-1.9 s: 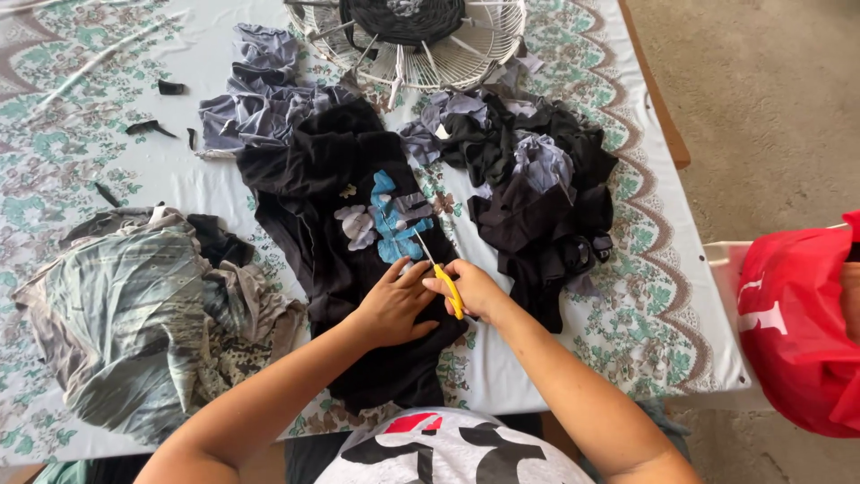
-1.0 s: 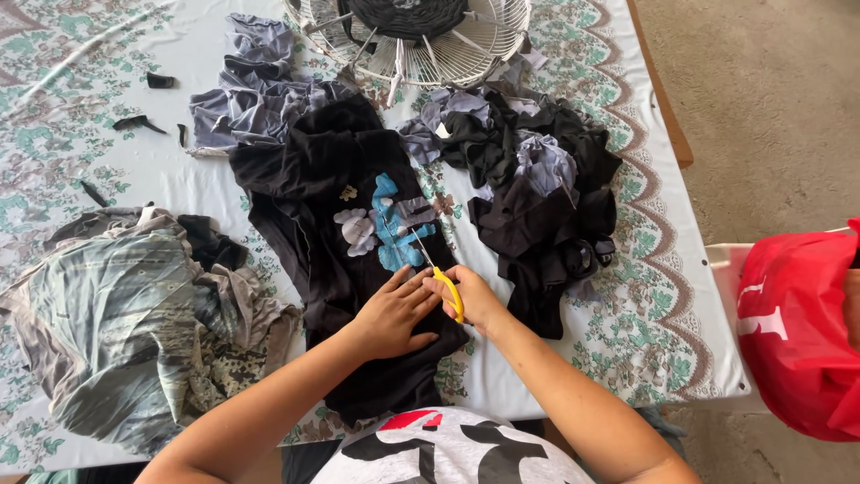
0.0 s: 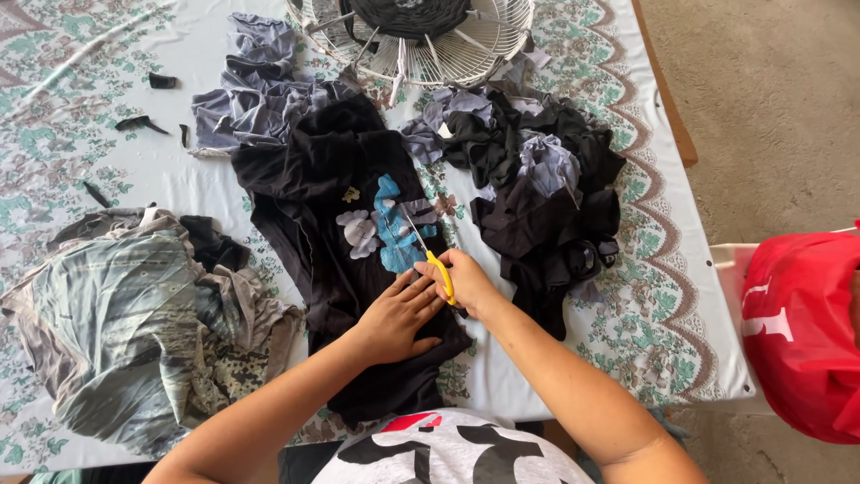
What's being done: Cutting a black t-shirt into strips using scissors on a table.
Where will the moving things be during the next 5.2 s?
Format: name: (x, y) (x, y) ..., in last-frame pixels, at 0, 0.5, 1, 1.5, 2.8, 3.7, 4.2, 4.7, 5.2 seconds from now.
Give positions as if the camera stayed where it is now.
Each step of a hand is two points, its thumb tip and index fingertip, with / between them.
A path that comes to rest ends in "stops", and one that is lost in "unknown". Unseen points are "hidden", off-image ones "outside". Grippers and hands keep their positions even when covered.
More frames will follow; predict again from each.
yellow-handled scissors: (431, 257) (431, 253) (431, 249) (429, 251) (423, 239) (447, 283) (447, 288) stops
black t-shirt with blue appliqué: (357, 254) (358, 256) (356, 256) (360, 255) (362, 265) (370, 284) (365, 282) (368, 282) (370, 275)
left hand: (437, 344)/(445, 293) (440, 344)/(444, 298) (426, 313)/(435, 278) (426, 314)/(429, 265) (427, 325)/(434, 273) (400, 294)/(403, 256) (344, 178)/(322, 173) (366, 146)/(365, 124) (378, 150)/(379, 121)
right hand: (417, 261)/(432, 264) (415, 254)/(431, 261) (416, 254)/(430, 258) (417, 257)/(428, 258) (409, 242)/(425, 246) (437, 294)/(446, 281) (436, 300)/(445, 283) (435, 305)/(445, 286) (436, 309)/(447, 285)

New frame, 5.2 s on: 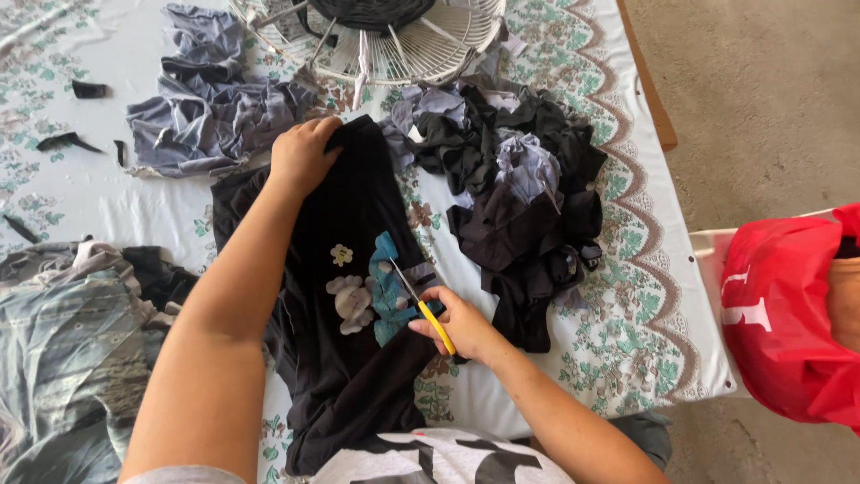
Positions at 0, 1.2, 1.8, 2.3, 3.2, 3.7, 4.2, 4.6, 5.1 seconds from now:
yellow-handled scissors: (423, 307) (416, 294) (412, 292) (405, 282) (406, 271) (419, 293) (411, 282) (408, 277) (408, 274)
black t-shirt with blue appliqué: (341, 289) (331, 300) (336, 302) (335, 302) (338, 299) (346, 311) stops
left hand: (337, 155)/(336, 124) (413, 357)/(412, 309) (420, 369)/(421, 314) (420, 370)/(416, 321) (395, 331)/(398, 278) (407, 358)/(411, 307) (408, 365)/(413, 310) (406, 367)/(416, 312) (404, 368)/(417, 318)
right hand: (413, 329)/(423, 299) (405, 309)/(418, 306) (399, 303)/(414, 298) (389, 290)/(405, 287) (394, 279)/(408, 281) (405, 306)/(421, 301) (398, 287)/(411, 290) (394, 284)/(411, 282) (393, 283)/(410, 280)

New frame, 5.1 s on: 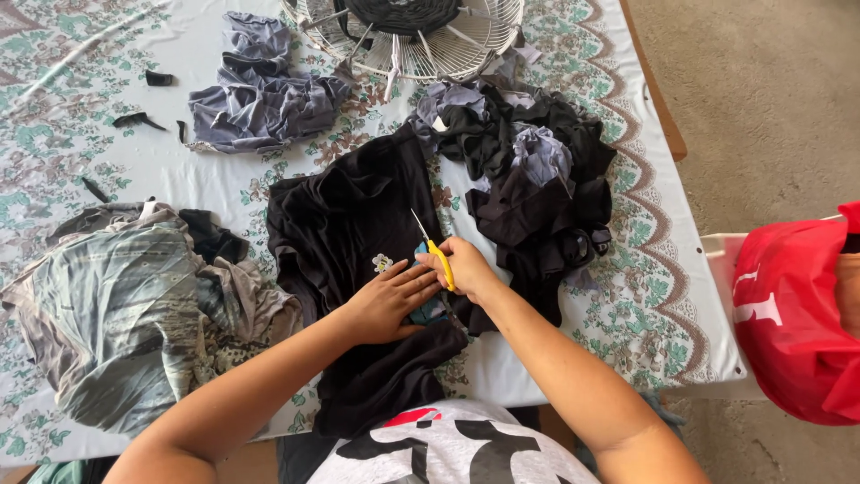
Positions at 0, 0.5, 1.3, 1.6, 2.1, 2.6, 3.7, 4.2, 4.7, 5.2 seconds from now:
left hand: (424, 330)/(439, 283) (428, 307)/(431, 262) (434, 325)/(439, 277) (414, 270)/(422, 265) (387, 188)/(378, 175) (403, 163)/(398, 151) (405, 236)/(397, 195) (425, 301)/(430, 255) (434, 314)/(439, 265) (431, 319)/(440, 269)

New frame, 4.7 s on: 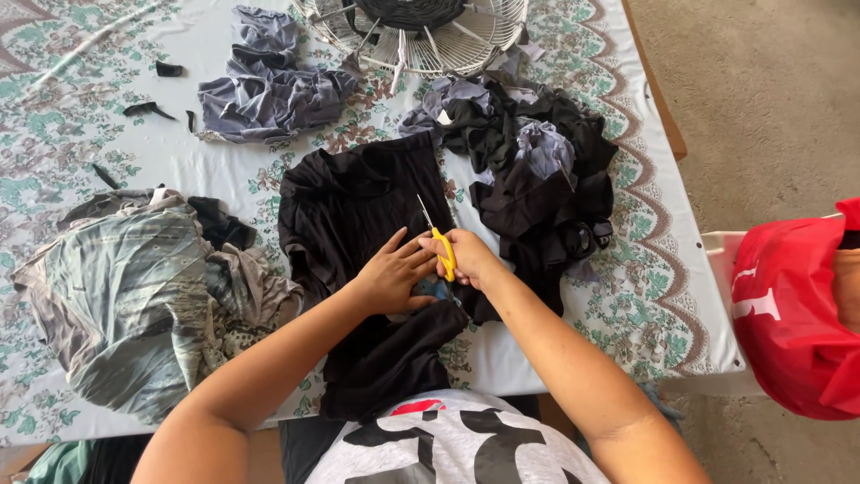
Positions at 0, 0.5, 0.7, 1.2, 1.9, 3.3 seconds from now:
yellow-handled scissors: (438, 235) (436, 231) (437, 229) (434, 227) (435, 226) (428, 221)
left hand: (436, 304)/(442, 255) (433, 308)/(442, 259) (434, 309)/(442, 260) (431, 289)/(437, 256) (428, 281)/(432, 232) (425, 299)/(431, 249)
right hand: (427, 238)/(437, 246) (425, 228)/(437, 242) (423, 229)/(437, 239) (422, 224)/(435, 241) (425, 226)/(437, 236) (418, 220)/(428, 234)

